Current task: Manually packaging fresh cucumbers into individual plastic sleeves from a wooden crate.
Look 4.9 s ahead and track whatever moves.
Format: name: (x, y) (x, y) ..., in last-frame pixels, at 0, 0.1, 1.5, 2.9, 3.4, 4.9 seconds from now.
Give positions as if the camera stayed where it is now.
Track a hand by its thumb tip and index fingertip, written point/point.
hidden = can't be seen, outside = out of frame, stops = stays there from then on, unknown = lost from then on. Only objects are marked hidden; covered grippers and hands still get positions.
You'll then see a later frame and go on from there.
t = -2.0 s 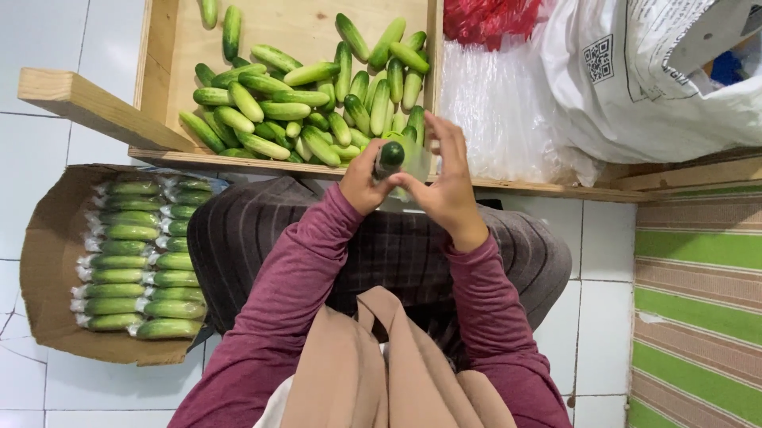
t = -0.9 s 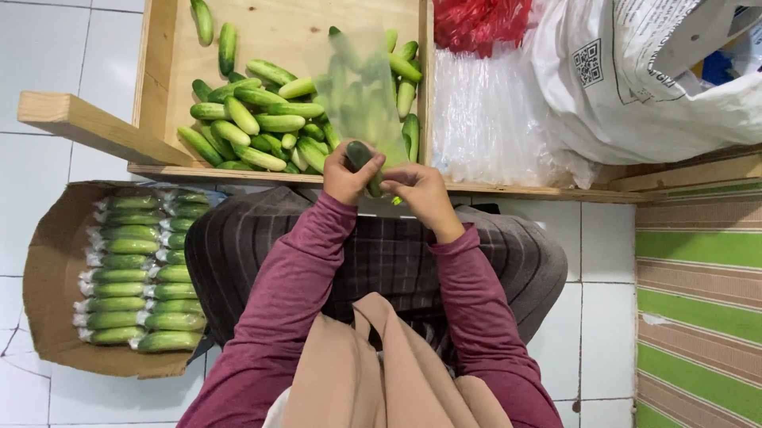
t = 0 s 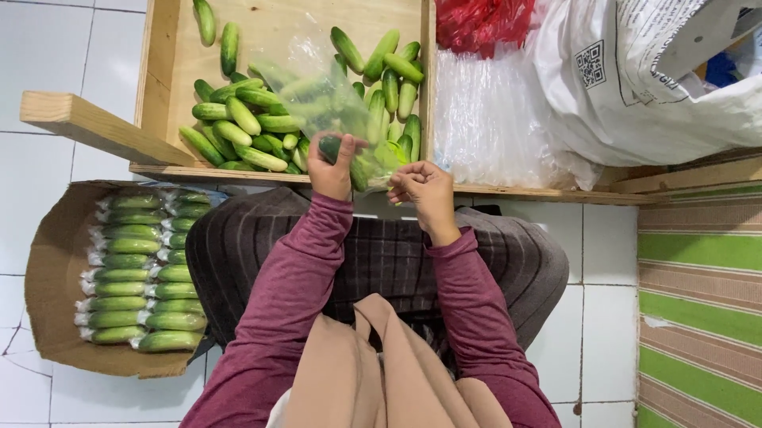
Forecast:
dark green cucumber: (337, 155) (338, 155) (379, 180) (366, 172) (365, 173) (363, 165)
clear plastic sleeve: (327, 101) (330, 101) (405, 142) (364, 122) (351, 118) (349, 113)
left hand: (351, 132)/(347, 139) (354, 133)/(349, 142) (410, 188)/(394, 172) (368, 147)/(376, 145) (363, 150)/(366, 144) (378, 143)/(371, 140)
right hand: (392, 174)/(400, 172) (392, 173)/(400, 172) (419, 146)/(427, 122) (395, 167)/(398, 152) (369, 181)/(372, 164) (369, 187)/(371, 161)

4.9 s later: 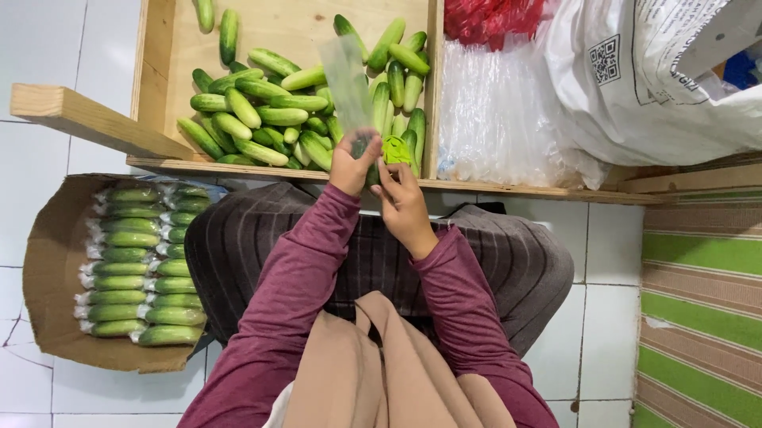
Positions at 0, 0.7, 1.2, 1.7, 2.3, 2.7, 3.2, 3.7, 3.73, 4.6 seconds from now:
dark green cucumber: (367, 160) (369, 175) hidden hidden hidden hidden (410, 181) (401, 151) (400, 152) (395, 177)
clear plastic sleeve: (352, 107) (382, 137) (423, 168) (423, 167) (415, 165) (416, 161) (408, 176) (397, 148) (397, 150) (394, 171)
left hand: (382, 139)/(375, 135) (339, 148)/(389, 169) (423, 196)/(409, 194) (419, 182)/(405, 196) (404, 176)/(402, 176) (395, 164)/(393, 161) (384, 150)/(383, 139) (379, 140)/(371, 133) (381, 143)/(374, 136) (394, 157)/(391, 149)
right hand: (373, 185)/(375, 158) (383, 175)/(398, 144) (439, 132)/(437, 136) (413, 153)/(416, 152) (462, 145)/(449, 154) (453, 152)/(446, 148) (414, 143)/(415, 145) (384, 167)/(378, 166) (385, 167)/(380, 168) (399, 158)/(395, 157)

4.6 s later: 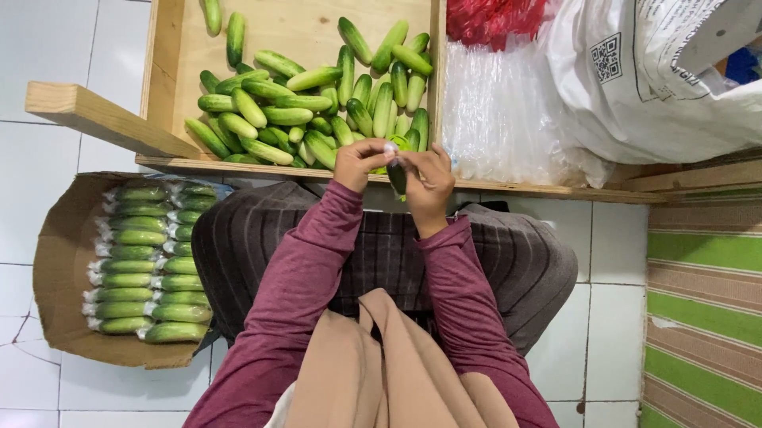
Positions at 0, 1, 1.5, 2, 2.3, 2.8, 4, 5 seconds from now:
dark green cucumber: (398, 176) (404, 190) (393, 184) (398, 187) (408, 193) (404, 193) (230, 218) (186, 295)
clear plastic sleeve: (396, 170) (403, 181) (393, 179) (399, 180) (410, 185) (405, 186) (222, 215) (180, 294)
left hand: (397, 157)/(394, 149) (402, 167)/(398, 162) (393, 156)/(392, 151) (402, 157)/(402, 151) (417, 174)/(415, 153) (409, 170)/(405, 146) (171, 244)/(171, 236) (191, 308)/(181, 307)
right hand: (401, 157)/(397, 156) (402, 161)/(397, 152) (400, 157)/(398, 158) (409, 153)/(410, 146) (425, 149)/(420, 153) (425, 145)/(418, 140) (247, 231)/(243, 212) (200, 290)/(206, 290)

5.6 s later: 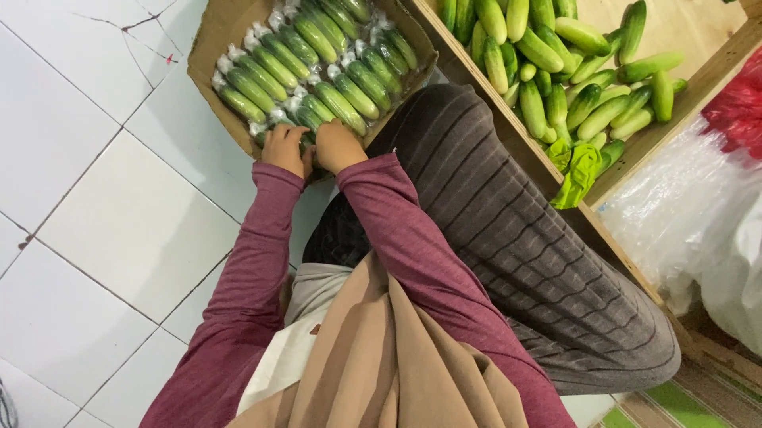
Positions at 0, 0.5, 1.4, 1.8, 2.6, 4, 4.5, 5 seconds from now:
dark green cucumber: (306, 126) (314, 115) (349, 146) stops
clear plastic sleeve: (302, 121) (311, 111) (346, 142) stops
bright green cloth: (574, 170) (574, 170) (569, 175) (562, 165) (630, 212) (632, 187) (639, 189) (640, 191)
pale green cucumber: (556, 105) (556, 105) (561, 104) (563, 104) (633, 144) (589, 196) (604, 192) (583, 194)
left hand: (296, 149)/(303, 130) (313, 150)/(311, 129) (616, 148)/(617, 132) (558, 137)/(561, 116) (635, 124)/(631, 116) (634, 172)/(628, 172) (643, 168)/(628, 179) (621, 170)/(613, 173)
right hand: (323, 146)/(329, 144) (322, 142)/(330, 131) (572, 202)/(603, 191) (563, 198)/(592, 172) (685, 228)/(681, 235) (657, 196)/(684, 183) (662, 201)/(698, 190) (667, 203)/(696, 191)

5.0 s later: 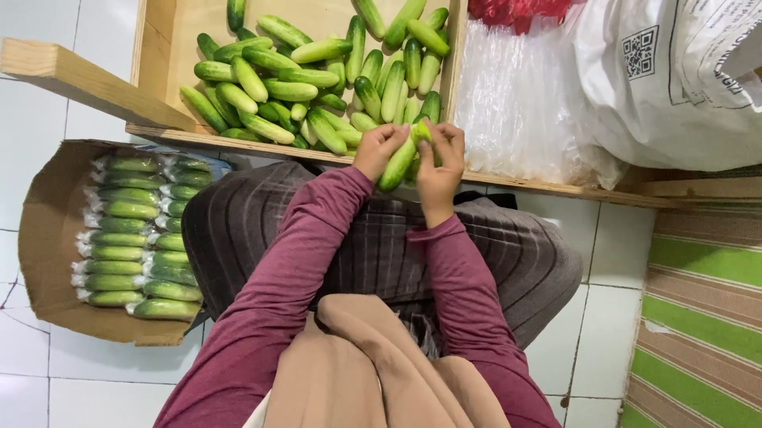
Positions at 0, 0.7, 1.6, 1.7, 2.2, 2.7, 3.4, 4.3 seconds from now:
bright green cloth: (420, 134) (417, 140) (375, 169) (378, 167) (384, 163) (429, 148) (411, 146) (422, 142)
pale green cucumber: (400, 162) (397, 161) (373, 128) (378, 130) (385, 134) (400, 166) (398, 154) (401, 163)
left hand: (407, 124)/(409, 128) (405, 122)/(408, 124) (366, 102)/(378, 110) (370, 106)/(377, 115) (375, 109)/(382, 111) (414, 131)/(419, 130) (399, 119)/(405, 120) (406, 127)/(413, 131)
right hand: (423, 139)/(424, 119) (416, 145)/(415, 130) (375, 175)/(370, 158) (381, 171)/(374, 155) (386, 166)/(383, 150) (435, 141)/(432, 125) (412, 148)/(414, 130) (424, 145)/(426, 125)

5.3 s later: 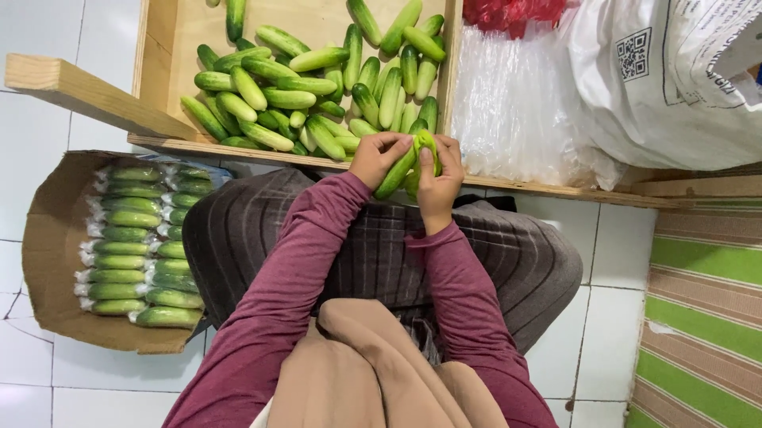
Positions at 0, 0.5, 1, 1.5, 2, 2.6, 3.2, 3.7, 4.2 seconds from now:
bright green cloth: (424, 151) (380, 163) (378, 164) (400, 151) (423, 139) (424, 139) (400, 150) (415, 151) (409, 145)
pale green cucumber: (398, 170) (380, 135) (373, 132) (390, 155) (402, 164) (402, 167) (390, 160) (395, 154) (487, 194)
left hand: (412, 136)/(417, 136) (365, 114)/(370, 122) (364, 109)/(365, 120) (389, 126)/(390, 126) (408, 130)/(412, 136) (412, 136)/(411, 138) (388, 130)/(390, 133) (384, 130)/(391, 138) (473, 167)/(471, 175)
right hand: (426, 146)/(425, 131) (382, 164)/(379, 146) (378, 168)/(375, 151) (402, 155)/(399, 138) (427, 143)/(426, 129) (428, 143)/(427, 128) (406, 152)/(402, 137) (431, 135)/(433, 121) (474, 197)/(489, 185)

